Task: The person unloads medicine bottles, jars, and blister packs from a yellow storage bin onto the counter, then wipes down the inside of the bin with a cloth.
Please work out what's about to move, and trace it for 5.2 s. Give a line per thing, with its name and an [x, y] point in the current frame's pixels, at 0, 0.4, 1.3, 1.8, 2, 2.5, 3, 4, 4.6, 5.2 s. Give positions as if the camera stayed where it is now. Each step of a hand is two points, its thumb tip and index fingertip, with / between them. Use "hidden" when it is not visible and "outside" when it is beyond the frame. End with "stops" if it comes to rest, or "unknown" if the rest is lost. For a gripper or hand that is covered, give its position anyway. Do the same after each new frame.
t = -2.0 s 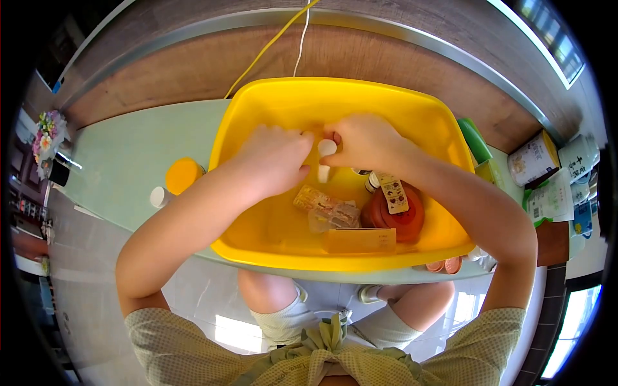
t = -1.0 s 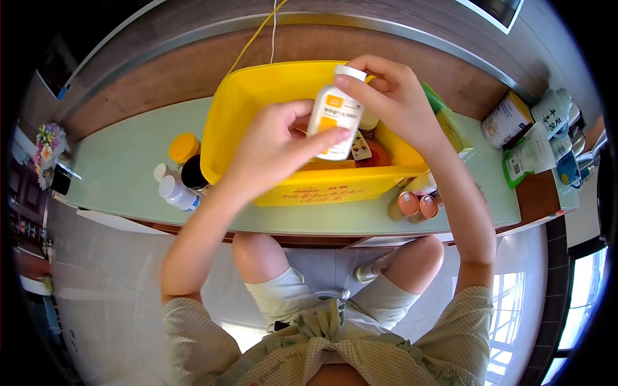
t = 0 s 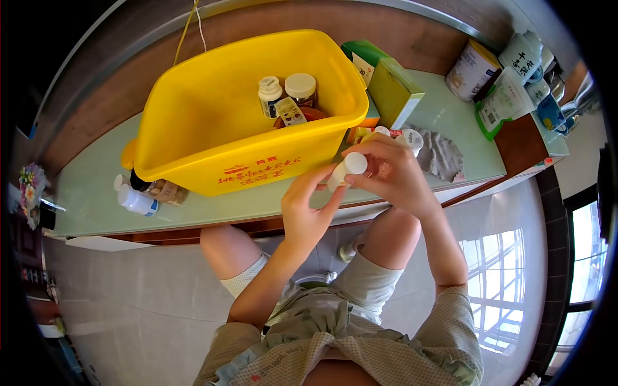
white medicine bottle with orange label: [347, 171] [333, 168] stops
small silver pill blister pack: [291, 113] [291, 113] [291, 113] [291, 113] [291, 113] [291, 113] [293, 116] [253, 91] [269, 170] [290, 199]
left hand: [343, 186]/[332, 167] [328, 186]/[320, 174] [302, 182]/[294, 177] [187, 114]/[186, 112] [205, 97]/[203, 95] [257, 124]/[259, 118] [271, 118]/[267, 114] [234, 83]/[236, 89] [238, 177]/[246, 158] [268, 202]/[267, 193]
right hand: [351, 181]/[352, 156] [340, 176]/[335, 154] [347, 162]/[354, 157] [320, 117]/[319, 111] [304, 100]/[302, 95] [294, 92]/[288, 92] [304, 109]/[298, 106] [273, 85]/[276, 82] [304, 158]/[300, 144] [315, 195]/[311, 186]

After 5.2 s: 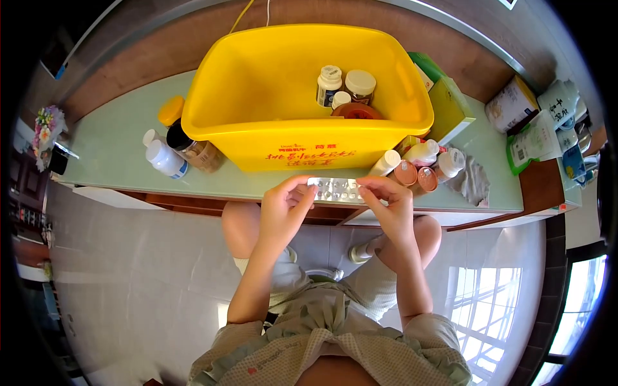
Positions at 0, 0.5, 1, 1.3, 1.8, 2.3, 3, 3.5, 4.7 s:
clear plastic ampoule tray: [295, 112] [295, 112] [295, 112] [295, 112] [295, 112] [295, 112] [291, 130] [294, 124] [290, 120]
left hand: [315, 189]/[315, 180] [316, 184]/[312, 172] [311, 206]/[314, 192] [310, 203]/[314, 188] [237, 118]/[249, 102] [253, 91]/[256, 83] [260, 124]/[265, 116] [264, 127]/[262, 127] [236, 114]/[224, 113]
right hand: [362, 191]/[359, 181] [354, 198]/[352, 189] [353, 196]/[352, 187] [357, 198]/[353, 187] [381, 163]/[367, 146] [333, 103]/[328, 98] [304, 135]/[310, 122] [299, 113]/[302, 112] [365, 144]/[343, 79]

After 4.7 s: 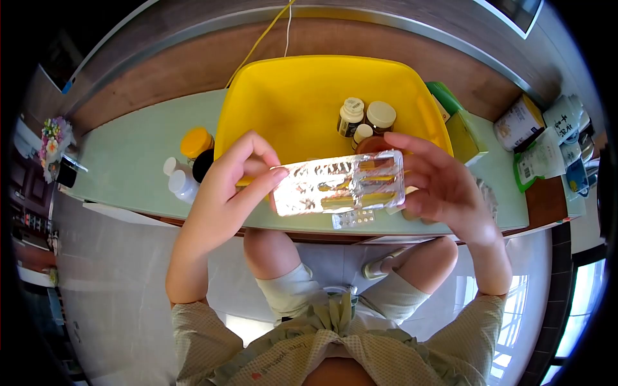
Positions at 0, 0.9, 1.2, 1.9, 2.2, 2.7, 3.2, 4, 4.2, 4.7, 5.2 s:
clear plastic ampoule tray: [338, 182] [335, 226] [328, 220] [330, 215] stops
white and foil pill blister pack: [319, 164] [319, 164] [319, 164] [319, 164] [319, 164] [319, 164] [319, 164] [326, 169] [328, 173] [322, 138] [316, 97]
left hand: [283, 172]/[271, 170] [304, 233]/[301, 218] [306, 232]/[303, 216] [296, 227]/[292, 213] [272, 219]/[270, 210] [289, 163]/[290, 154] [301, 119]/[302, 108] [300, 166]/[304, 154] [305, 170]/[306, 163] [303, 128]/[302, 125] [297, 83]/[293, 87]
right hand: [404, 208]/[385, 142] [355, 242]/[354, 224] [352, 236]/[350, 220] [363, 232]/[357, 220] [376, 224]/[370, 216] [401, 185]/[394, 174] [365, 137]/[363, 134] [348, 172]/[350, 158] [348, 170]/[346, 158] [344, 134]/[341, 131] [333, 105]/[341, 109]

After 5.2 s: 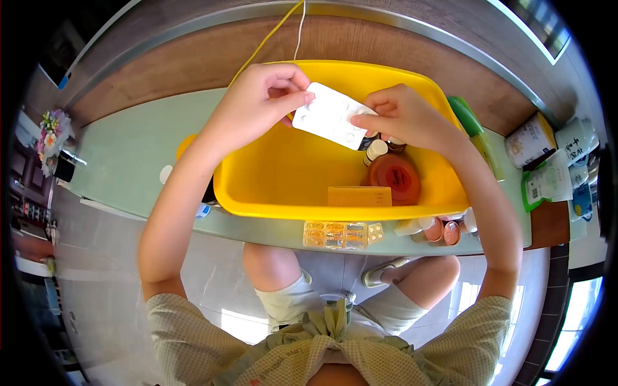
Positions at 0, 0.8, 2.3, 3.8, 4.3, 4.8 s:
white and foil pill blister pack: [334, 116] [322, 265] [266, 234] hidden [275, 227] [275, 227]
left hand: [312, 98]/[307, 101] [277, 267]/[268, 259] [247, 234]/[246, 234] [331, 198]/[336, 196] [349, 124]/[348, 119] [341, 118]/[363, 115]
right hand: [352, 124]/[359, 126] [356, 258]/[360, 240] [285, 245]/[281, 237] [402, 236]/[400, 224] [404, 134]/[401, 126] [379, 127]/[383, 115]

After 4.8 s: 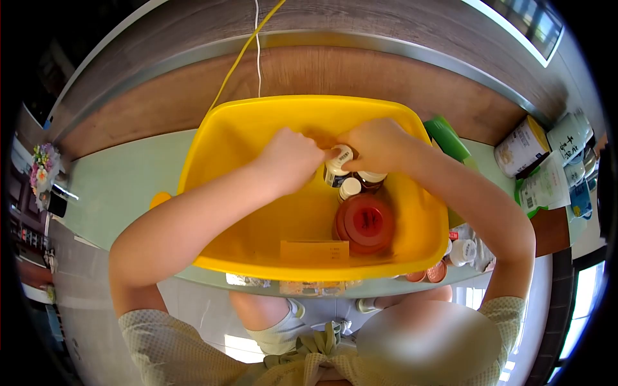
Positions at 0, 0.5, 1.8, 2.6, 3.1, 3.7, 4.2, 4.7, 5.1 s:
white bottle with dark blue label and barcode cap: [338, 164] [333, 161] [394, 298] [385, 289] [372, 280] stops
left hand: [306, 164]/[330, 156] [327, 175]/[328, 146] [379, 346]/[389, 292] [379, 303]/[380, 278] [364, 294]/[365, 272] [357, 295]/[355, 276] [338, 315]/[347, 316] [350, 218]/[360, 206] [315, 205]/[328, 193]
right hand: [349, 169]/[354, 152] [337, 167]/[343, 149] [410, 341]/[429, 280] [389, 305]/[399, 284] [377, 293]/[388, 268] [385, 296]/[390, 280] [407, 296]/[407, 291] [402, 211]/[396, 198] [366, 188]/[355, 184]

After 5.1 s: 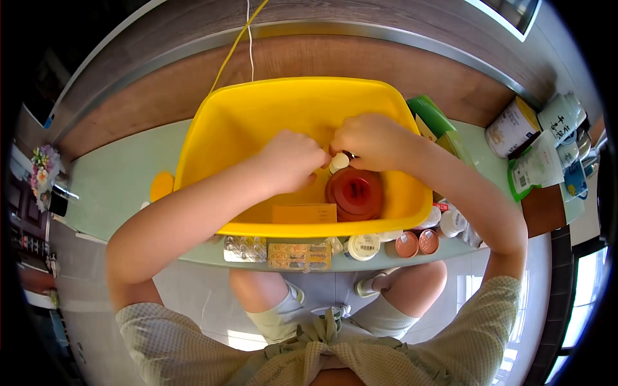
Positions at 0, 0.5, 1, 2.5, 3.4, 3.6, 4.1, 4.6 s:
small brown bottle with white cap: [338, 164] [337, 161] [328, 157] [426, 257] [416, 247] [417, 249] [410, 252] [410, 252]
left hand: [305, 177]/[317, 166] [307, 185]/[332, 166] [311, 170]/[315, 150] [425, 267]/[434, 238] [404, 270]/[416, 237] [402, 271]/[414, 241] [379, 260]/[381, 255] [288, 194]/[290, 184]
right hand: [353, 160]/[342, 157] [352, 160]/[335, 159] [342, 157]/[337, 150] [431, 266]/[441, 242] [416, 252]/[427, 231] [419, 251]/[433, 226] [430, 233]/[434, 225] [398, 211]/[398, 206]

